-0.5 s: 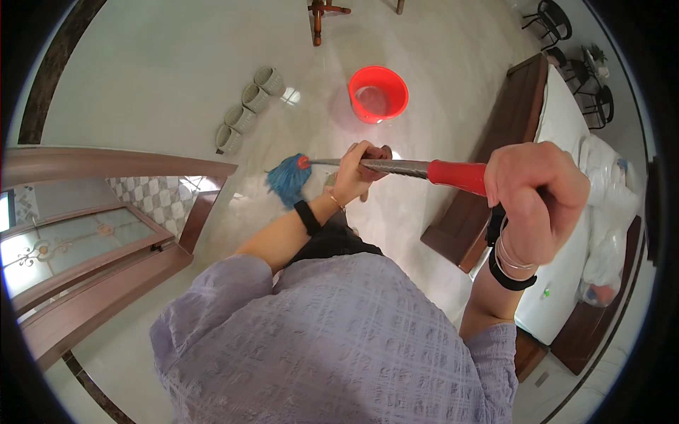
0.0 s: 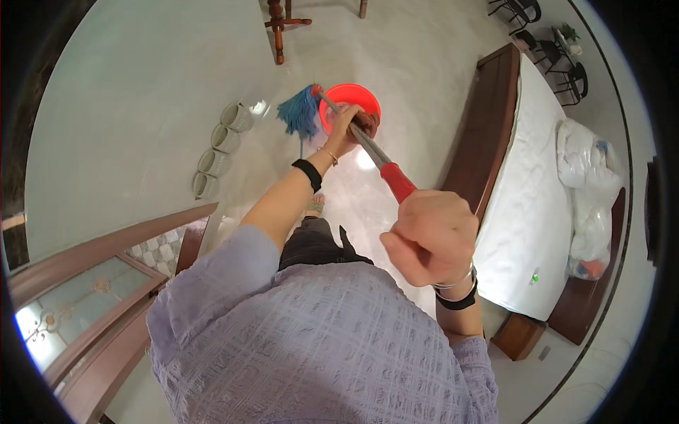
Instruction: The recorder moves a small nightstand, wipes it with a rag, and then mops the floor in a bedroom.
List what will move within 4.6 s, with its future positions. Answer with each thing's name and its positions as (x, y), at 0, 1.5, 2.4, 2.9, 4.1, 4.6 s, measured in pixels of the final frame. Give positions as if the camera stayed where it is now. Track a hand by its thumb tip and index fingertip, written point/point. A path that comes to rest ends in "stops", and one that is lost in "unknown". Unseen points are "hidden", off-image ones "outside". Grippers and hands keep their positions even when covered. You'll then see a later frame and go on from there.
blue string mop with red grip: (366, 143) (427, 331) (419, 168) (386, 226) (340, 316) (384, 209)
reddish-brown rag: (367, 123) (409, 300) (407, 226) (383, 172) (306, 326) (380, 189)
left hand: (370, 121)/(364, 120) (408, 306)/(417, 299) (402, 224)/(411, 223) (378, 212)/(385, 213) (304, 326)/(310, 331) (382, 190)/(384, 189)
right hand: (383, 235)/(405, 239) (475, 423)/(476, 415) (401, 247)/(404, 244) (353, 346)/(367, 337) outside (349, 275)/(355, 277)

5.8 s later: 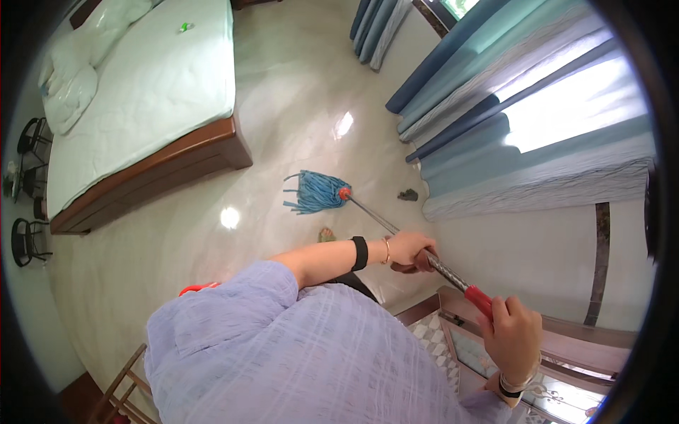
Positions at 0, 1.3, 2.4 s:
blue string mop with red grip: (395, 230) (363, 149) (310, 228)
reddish-brown rag: (418, 263) (398, 159) (298, 228)
left hand: (421, 267)/(432, 255) (395, 159)/(394, 147) (305, 234)/(292, 225)
right hand: (488, 317)/(499, 303) (498, 125)/(496, 130) (417, 183)/(420, 176)

